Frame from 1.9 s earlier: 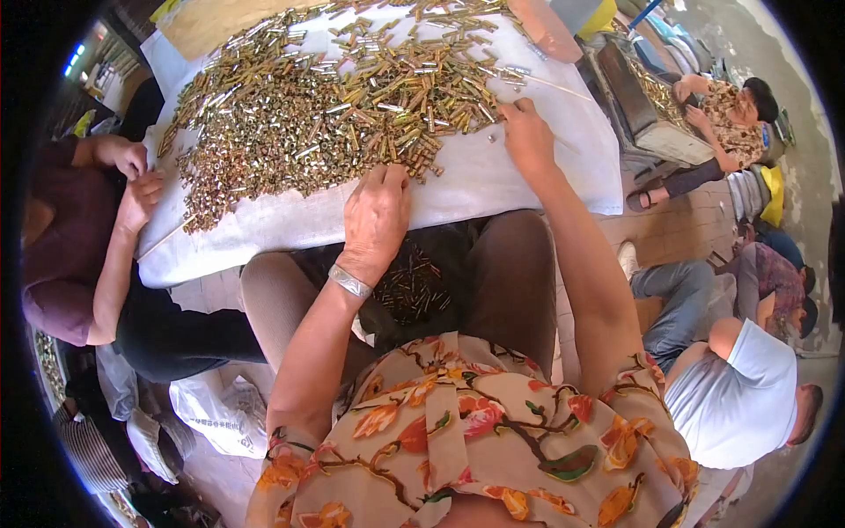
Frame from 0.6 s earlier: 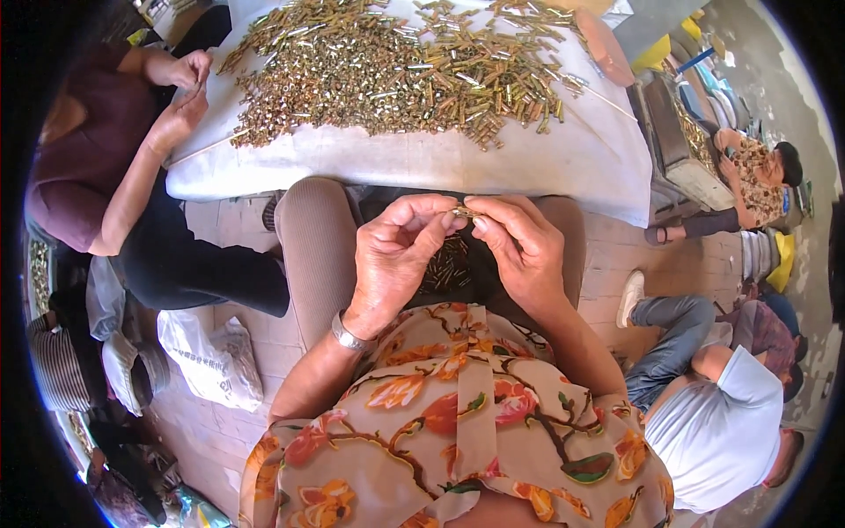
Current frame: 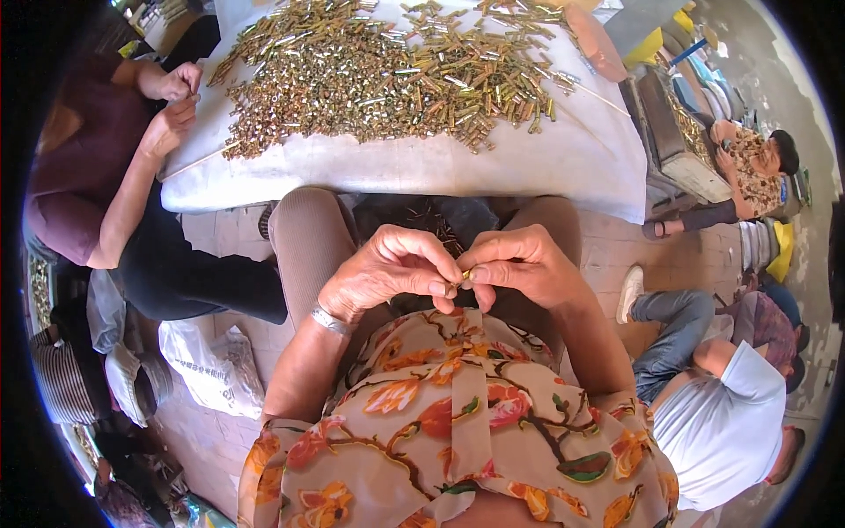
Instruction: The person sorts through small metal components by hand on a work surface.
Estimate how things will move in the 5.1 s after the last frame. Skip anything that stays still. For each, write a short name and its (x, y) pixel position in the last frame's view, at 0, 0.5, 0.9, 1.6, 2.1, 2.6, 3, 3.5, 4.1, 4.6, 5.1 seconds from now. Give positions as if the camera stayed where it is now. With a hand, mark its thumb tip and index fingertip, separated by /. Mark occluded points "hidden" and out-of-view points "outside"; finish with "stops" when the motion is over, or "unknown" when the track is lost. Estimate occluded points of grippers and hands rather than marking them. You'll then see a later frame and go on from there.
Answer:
brass metal sleeve: (465, 276) (454, 233) hidden hidden hidden hidden hidden hidden hidden hidden hidden
brass metal sleeve: hidden hidden hidden (520, 132) (467, 199) (462, 207) (451, 211) (461, 234) hidden hidden hidden
brass metal sleeve: hidden hidden hidden hidden hidden hidden hidden hidden hidden (466, 130) (470, 181)
left hand: (443, 287)/(451, 277) (436, 227)/(452, 205) (459, 176)/(456, 166) (452, 162)/(450, 146) (426, 202)/(434, 190) (426, 211)/(434, 198) (434, 218)/(425, 191) (445, 234)/(452, 223) (428, 143)/(430, 139) (425, 166)/(425, 157) (442, 209)/(452, 193)
right hand: (474, 273)/(457, 269) (473, 232)/(451, 229) (551, 152)/(535, 156) (510, 139)/(511, 128) (473, 205)/(478, 191) (470, 213)/(472, 201) (468, 215)/(471, 202) (473, 212)/(459, 228) (479, 129)/(471, 123) (471, 145)/(467, 122) (472, 186)/(476, 171)

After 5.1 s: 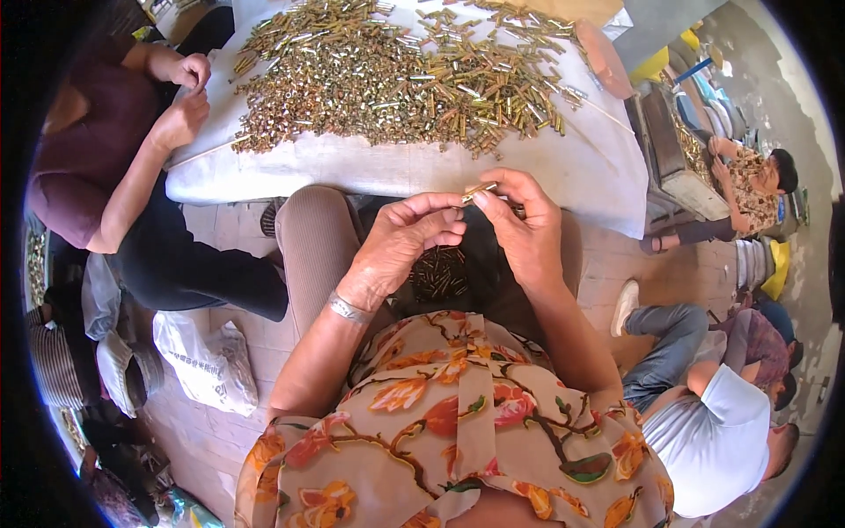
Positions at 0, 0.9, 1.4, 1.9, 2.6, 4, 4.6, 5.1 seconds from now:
brass metal sleeve: (481, 189) (464, 214) (465, 232) (476, 223) hidden hidden hidden hidden
brass metal sleeve: hidden hidden hidden hidden (475, 128) (461, 270) hidden hidden
left hand: (452, 215)/(461, 200) (438, 218)/(450, 210) (452, 235)/(457, 230) (458, 209)/(464, 199) (439, 155)/(439, 149) (448, 275)/(459, 262) (475, 159)/(469, 149) (471, 162)/(475, 153)
right hand: (483, 194)/(487, 180) (477, 219)/(478, 206) (480, 227)/(468, 227) (486, 197)/(472, 206) (479, 126)/(479, 120) (473, 258)/(458, 256) (498, 142)/(495, 131) (512, 154)/(505, 156)

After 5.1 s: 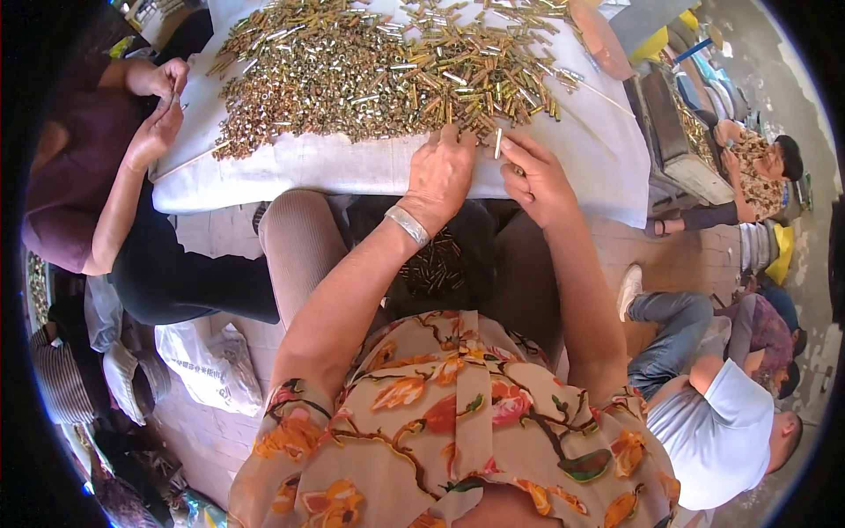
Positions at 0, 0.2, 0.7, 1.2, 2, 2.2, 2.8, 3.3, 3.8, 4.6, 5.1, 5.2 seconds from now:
brass metal sleeve: (498, 143) (499, 165) (450, 218) (437, 227) (440, 264) (441, 267) (434, 241) hidden hidden hidden hidden hidden
brass metal sleeve: hidden hidden hidden hidden hidden hidden hidden hidden (462, 152) (450, 220) stops
left hand: (461, 155)/(465, 146) (460, 156)/(464, 137) (420, 220)/(429, 209) (417, 233)/(423, 217) (420, 270)/(437, 246) (419, 268)/(433, 253) (412, 196)/(415, 188) (400, 152)/(396, 142) (400, 152)/(398, 139) (427, 219)/(436, 204) (422, 223)/(437, 213) (422, 227)/(434, 215)
right hand: (504, 146)/(496, 148) (515, 166)/(502, 166) (464, 225)/(460, 211) (457, 234)/(454, 220) (455, 255)/(442, 252) (453, 258)/(439, 254) (446, 231)/(434, 230) (419, 98)/(429, 94) (466, 162)/(460, 150) (466, 228)/(459, 212) stops

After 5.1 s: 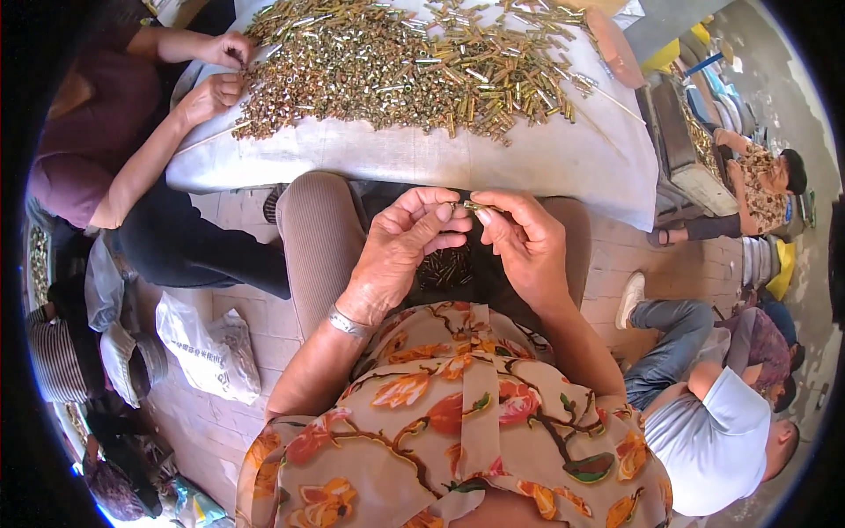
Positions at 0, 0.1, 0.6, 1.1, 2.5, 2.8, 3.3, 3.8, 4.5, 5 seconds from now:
brass metal sleeve: (474, 206) (471, 208) (468, 213) (461, 241) (441, 213) (441, 216) (438, 216) (444, 208) hidden hidden
left hand: (442, 207)/(456, 199) (442, 211)/(453, 200) (448, 219)/(454, 200) (448, 245)/(454, 221) (416, 207)/(432, 192) (417, 215)/(433, 202) (413, 215)/(425, 205) (418, 204)/(436, 193) (430, 137)/(421, 131) (436, 190)/(445, 173)
right hand: (487, 216)/(481, 200) (482, 218)/(477, 202) (482, 219)/(475, 202) (478, 242)/(461, 238) (460, 214)/(445, 205) (457, 213)/(442, 213) (458, 206)/(438, 214) (465, 204)/(444, 212) (447, 129)/(459, 123) (481, 182)/(479, 174)

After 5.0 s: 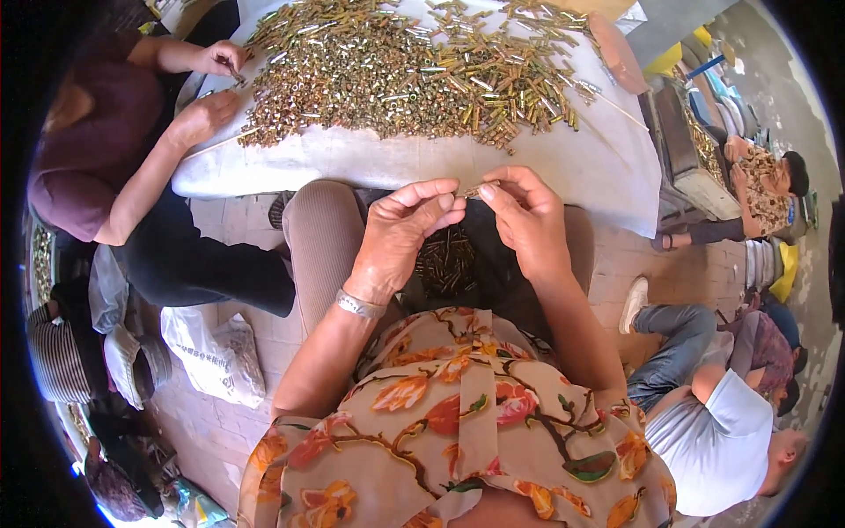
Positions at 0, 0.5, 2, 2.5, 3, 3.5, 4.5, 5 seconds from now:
brass metal sleeve: (475, 190) (481, 209) (504, 203) hidden hidden hidden hidden hidden
brass metal sleeve: hidden hidden hidden hidden hidden (494, 121) (482, 207) (480, 233)
left hand: (442, 199)/(451, 182) (445, 210)/(455, 202) (452, 187)/(448, 174) (437, 149)/(435, 146) (434, 156)/(438, 150) (438, 154)/(441, 148) (453, 218)/(456, 202) (464, 242)/(470, 226)
right hand: (486, 192)/(484, 184) (490, 215)/(495, 201) (508, 176)/(495, 176) (491, 123)/(492, 124) (524, 130)/(519, 123) (495, 131)/(494, 117) (493, 214)/(497, 200) (499, 225)/(486, 221)

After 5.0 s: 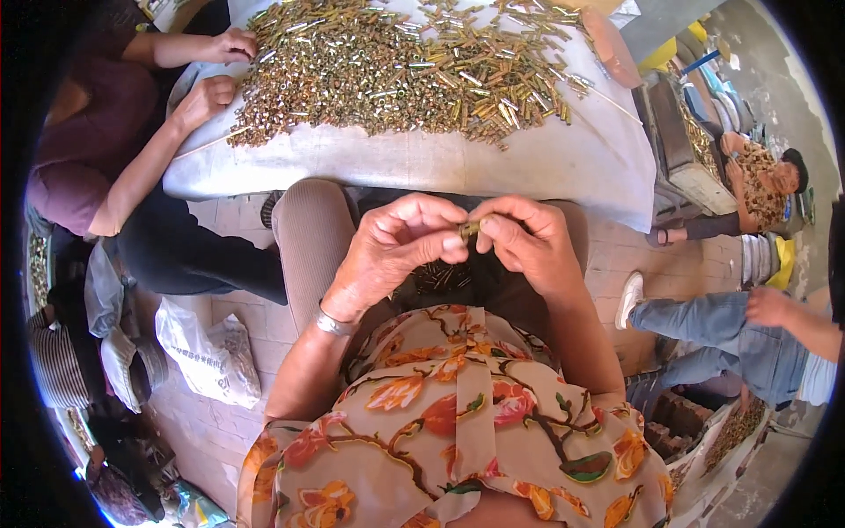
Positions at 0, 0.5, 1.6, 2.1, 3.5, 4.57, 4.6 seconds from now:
brass metal sleeve: hidden hidden (481, 195) (466, 211) hidden hidden hidden
brass metal sleeve: hidden hidden hidden hidden (522, 122) (481, 205) (480, 205)
small metal cone nut: hidden hidden (466, 196) (454, 209) hidden hidden hidden
left hand: (452, 238)/(459, 222) (462, 164)/(461, 153) (449, 203)/(455, 190) (449, 217)/(444, 194) (470, 136)/(466, 130) (444, 215)/(449, 204) (444, 218)/(448, 207)
right hand: (488, 221)/(476, 217) (522, 165)/(511, 175) (493, 200)/(484, 194) (482, 219)/(475, 206) (512, 119)/(514, 123) (487, 207)/(490, 193) (485, 210)/(489, 197)

